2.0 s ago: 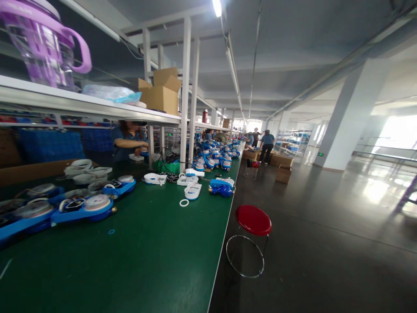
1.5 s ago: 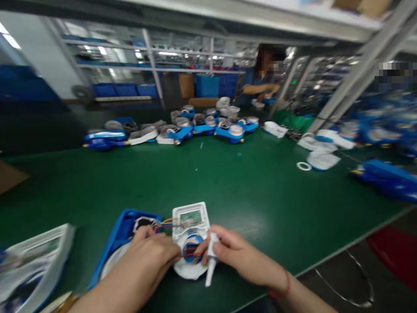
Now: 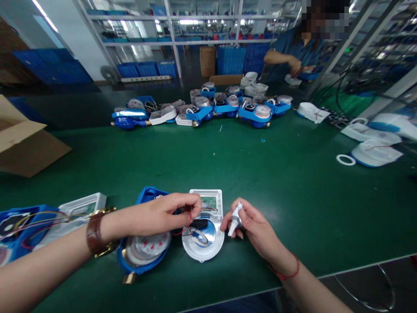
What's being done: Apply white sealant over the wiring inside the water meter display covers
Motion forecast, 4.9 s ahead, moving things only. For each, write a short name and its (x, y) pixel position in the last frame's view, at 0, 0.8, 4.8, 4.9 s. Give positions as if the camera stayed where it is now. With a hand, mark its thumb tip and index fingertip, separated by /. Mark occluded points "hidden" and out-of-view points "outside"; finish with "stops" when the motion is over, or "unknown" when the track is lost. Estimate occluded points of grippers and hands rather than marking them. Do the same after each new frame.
white sealant tube: (235, 218) (225, 226) hidden (242, 205)
left hand: (196, 219)/(189, 223) (194, 209)/(200, 209) unknown
right hand: (237, 207)/(233, 216) (224, 213)/(214, 215) unknown

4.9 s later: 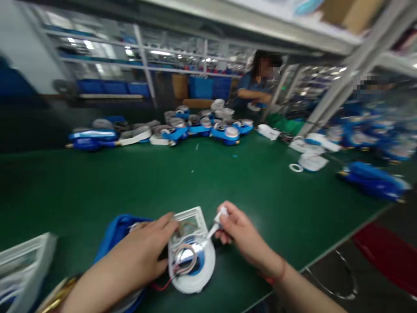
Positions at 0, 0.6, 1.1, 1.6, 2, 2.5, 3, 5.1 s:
white sealant tube: (218, 222) (184, 227) (182, 225) (186, 221) (180, 225) (180, 230) (172, 235) hidden
right hand: (212, 215)/(211, 223) (182, 226)/(186, 229) (181, 218)/(181, 224) (185, 213)/(187, 218) (180, 219)/(183, 222) (178, 234)/(177, 236) (170, 242)/(171, 241) unknown

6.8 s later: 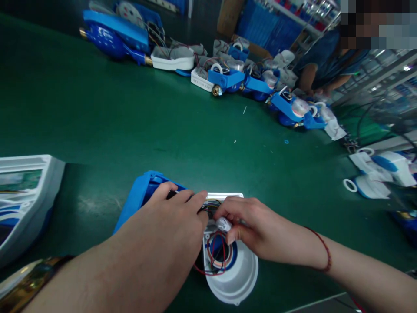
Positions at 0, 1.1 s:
white sealant tube: (223, 224) (233, 223)
left hand: (193, 238)/(202, 227) (193, 248)/(204, 235)
right hand: (222, 236)/(217, 227) (233, 232)/(228, 228)

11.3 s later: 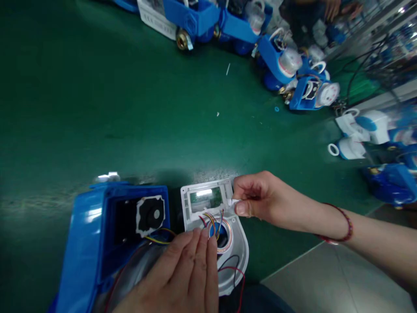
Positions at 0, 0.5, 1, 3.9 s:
white sealant tube: (235, 204) (272, 204) outside (341, 164)
white meter display cover with wiring: hidden (197, 299) (79, 301) (358, 69)
blue water meter body: (117, 252) (68, 296) (11, 280) (384, 95)
white meter display cover with wiring: hidden outside outside (233, 158)
right hand: (225, 212)/(244, 209) (280, 207)/(261, 206) unknown

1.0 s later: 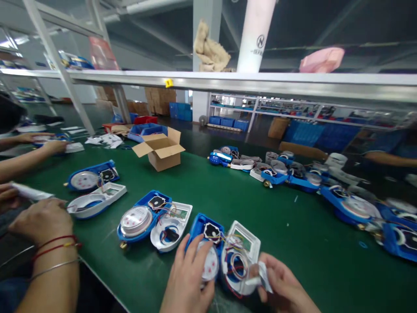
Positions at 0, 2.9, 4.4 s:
white sealant tube: (262, 276) outside outside
white meter display cover with wiring: (240, 256) (411, 228) (411, 228)
blue water meter body: (204, 250) outside outside
white meter display cover with wiring: (171, 226) (305, 260) outside
blue water meter body: (143, 218) (257, 259) (303, 275)
left hand: (199, 274)/(210, 242) (233, 312)/(263, 280) outside/(325, 309)
right hand: (268, 270)/(256, 278) outside outside

